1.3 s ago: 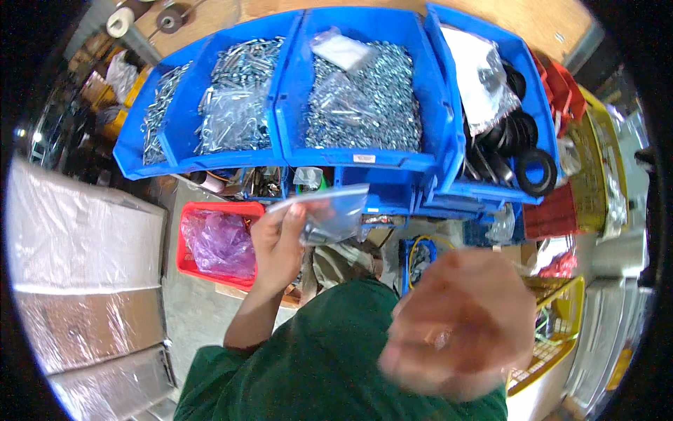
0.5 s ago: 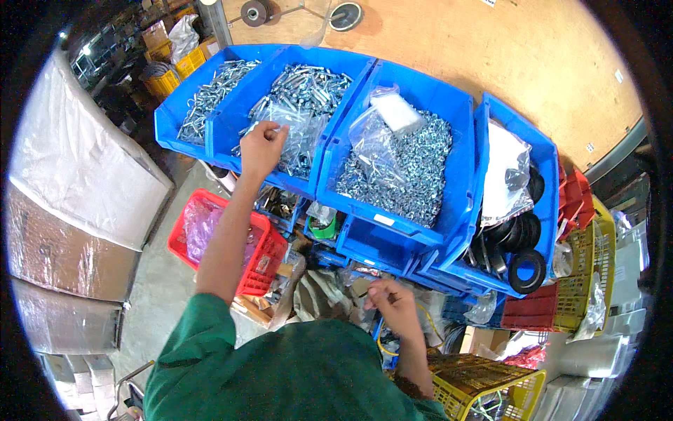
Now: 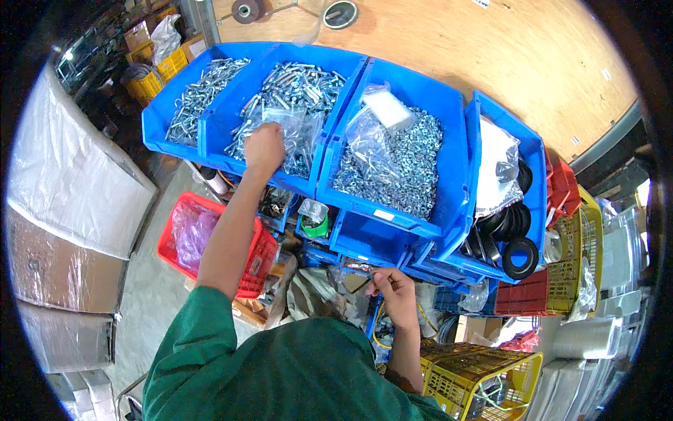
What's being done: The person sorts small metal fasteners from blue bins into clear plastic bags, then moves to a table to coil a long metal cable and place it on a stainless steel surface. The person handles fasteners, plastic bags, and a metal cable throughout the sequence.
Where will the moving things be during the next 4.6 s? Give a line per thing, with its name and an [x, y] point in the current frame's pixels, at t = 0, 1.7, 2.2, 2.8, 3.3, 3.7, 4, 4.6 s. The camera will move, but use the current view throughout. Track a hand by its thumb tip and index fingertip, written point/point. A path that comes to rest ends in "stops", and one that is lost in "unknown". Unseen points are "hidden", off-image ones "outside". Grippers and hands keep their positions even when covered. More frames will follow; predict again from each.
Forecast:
small clear zip bag of fasteners: [291, 137] [316, 250] [317, 247] [319, 265] [327, 267] [332, 266] [335, 260] [343, 248]
left hand: [277, 131]/[274, 128] [302, 219]/[303, 209] [297, 216]/[297, 212] [312, 245]/[310, 234] [319, 248]/[315, 240] [321, 248]/[318, 243] [321, 246]/[316, 240] [322, 238]/[318, 234]
right hand: [376, 276]/[370, 278] [345, 205]/[340, 204] [343, 204]/[338, 203] [326, 238]/[324, 235] [331, 243]/[329, 241] [335, 244]/[333, 242] [341, 243]/[339, 239] [353, 229]/[352, 228]

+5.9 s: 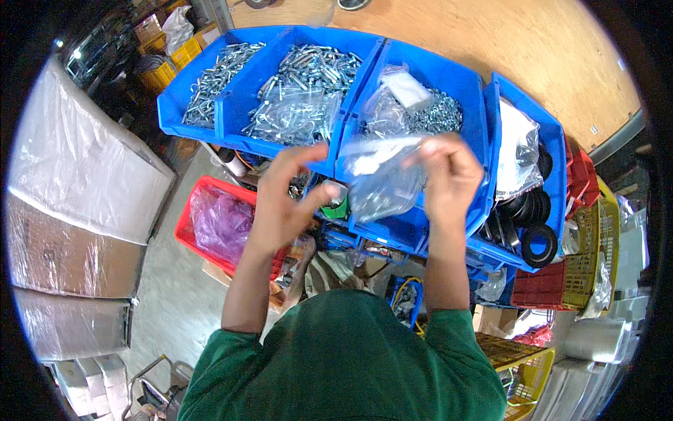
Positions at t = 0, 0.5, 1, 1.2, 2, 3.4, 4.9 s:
small clear zip bag of fasteners: [384, 177] [396, 133] [396, 133] [396, 133] [396, 133] [396, 133] hidden
small clear zip bag of fasteners: [296, 115] [307, 116] [288, 62] [306, 53] outside [388, 68] [425, 174]
small clear zip bag of fasteners: hidden hidden [301, 121] [301, 121] [301, 121] [301, 121] [321, 113]
left hand: [327, 174]/[319, 152] [297, 94]/[279, 87] [266, 36]/[274, 37] [283, 12]/[296, 15] outside outside [330, 104]/[301, 88]
right hand: [424, 145]/[422, 145] [383, 175]/[386, 162] [409, 137]/[409, 123] [384, 51]/[387, 41] outside outside [444, 124]/[452, 119]

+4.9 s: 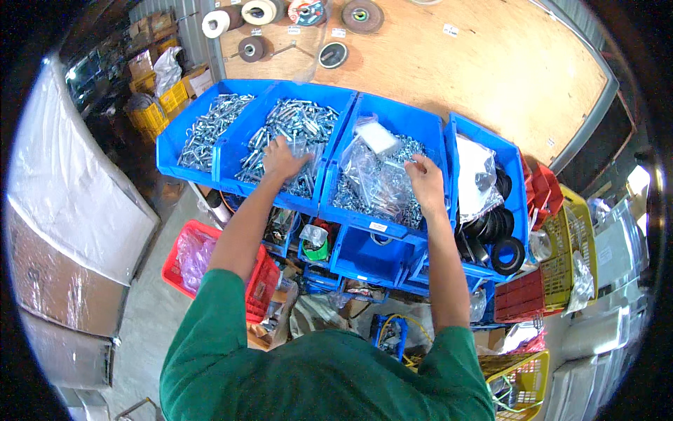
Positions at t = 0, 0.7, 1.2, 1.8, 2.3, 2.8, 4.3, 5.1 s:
small clear zip bag of fasteners: [299, 163] [288, 120] [318, 140] [316, 188] [318, 197] [309, 215] [311, 246] [375, 176]
left hand: [307, 154]/[281, 140] [274, 93]/[273, 96] [299, 129]/[304, 123] [301, 161]/[302, 161] [302, 171]/[301, 167] [304, 194]/[301, 190] [304, 235]/[312, 227] [300, 173]/[294, 167]
right hand: [406, 164]/[413, 159] [365, 120]/[360, 122] [340, 123]/[330, 126] [326, 158]/[324, 158] [321, 163]/[319, 162] [320, 195]/[319, 195] [338, 240]/[335, 234] [394, 153]/[396, 151]

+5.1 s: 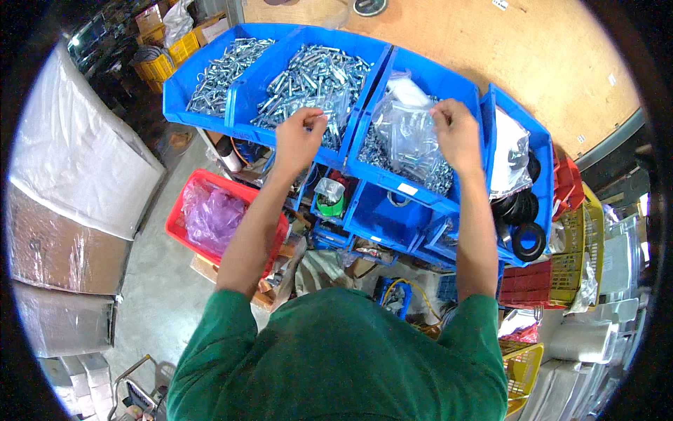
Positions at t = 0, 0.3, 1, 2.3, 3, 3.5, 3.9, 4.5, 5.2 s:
small clear zip bag of fasteners: [324, 114] [317, 110] [326, 54] [347, 127] [357, 147] [351, 150] [347, 152] [349, 158] [349, 162]
left hand: [326, 123]/[320, 116] [338, 119]/[329, 108] [298, 20]/[296, 25] [336, 90]/[331, 85] [322, 111]/[326, 103] [318, 119]/[322, 114] [299, 118]/[303, 113] [340, 130]/[341, 119] [337, 130]/[339, 120]
right hand: [434, 113]/[435, 112] [437, 135]/[443, 125] [386, 65]/[386, 58] [357, 87]/[354, 86] [382, 105]/[378, 106] [383, 114]/[378, 111] [384, 119]/[379, 116] [382, 123]/[377, 120] [380, 127]/[374, 124]

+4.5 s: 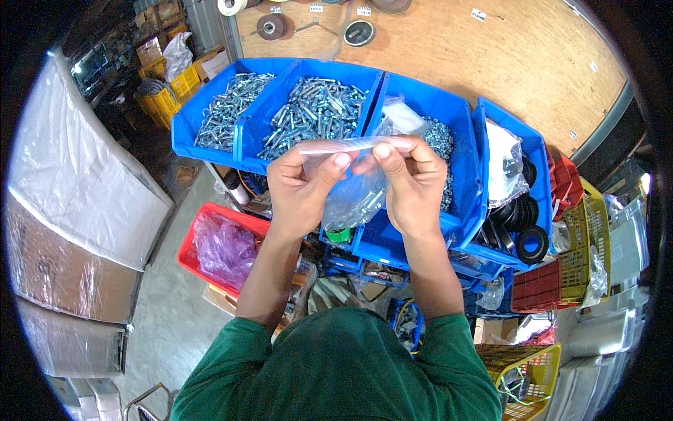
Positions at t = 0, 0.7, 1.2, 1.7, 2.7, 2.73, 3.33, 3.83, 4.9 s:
small clear zip bag of fasteners: [352, 183] [353, 186] [352, 189] [351, 189] [385, 149] [389, 149] [410, 159] [410, 159] [413, 230]
left hand: [343, 159]/[343, 149] [341, 159]/[341, 150] [353, 163]/[355, 152] [352, 161]/[352, 151] [327, 115]/[340, 108] [323, 110]/[336, 101] [296, 219]/[305, 227] [372, 219]/[374, 220] [415, 219]/[420, 215]
right hand: [379, 150]/[375, 147] [377, 153]/[373, 152] [376, 158]/[373, 151] [378, 155]/[375, 153] [411, 112]/[404, 117] [417, 105]/[409, 111] [428, 173]/[432, 166] [378, 359]/[376, 359] outside

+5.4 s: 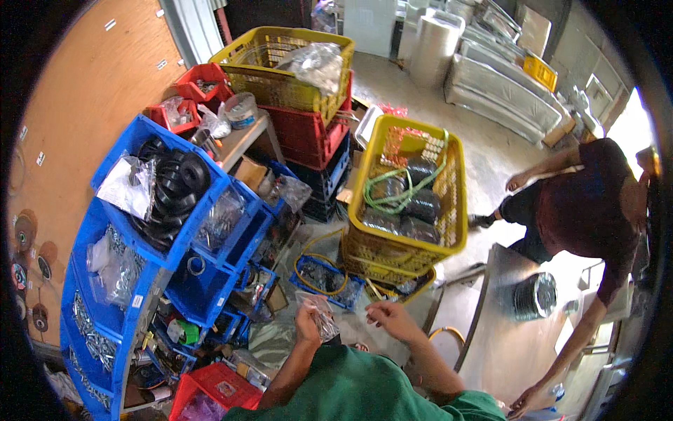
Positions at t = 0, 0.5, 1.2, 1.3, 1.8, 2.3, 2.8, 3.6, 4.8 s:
small clear zip bag of fasteners: [318, 315] [274, 318] [266, 315] [265, 314] [266, 311] [270, 313] [273, 313] [274, 319] [262, 207]
metal hose clamp ring: hidden hidden hidden hidden hidden [286, 29] [281, 24] [297, 37] hidden
left hand: [307, 304]/[316, 300] [260, 299]/[269, 299] [246, 285]/[254, 286] [246, 285]/[254, 287] [257, 291]/[265, 293] [262, 279]/[268, 282] [270, 285]/[275, 289] [270, 306]/[274, 310] [257, 194]/[261, 188]
right hand: [370, 309]/[367, 310] [298, 53]/[300, 59] [301, 83]/[308, 87] [300, 83]/[306, 87] [289, 54]/[303, 60] [290, 10]/[287, 17] [292, 9]/[299, 19] [307, 27]/[307, 35] [349, 120]/[350, 115]

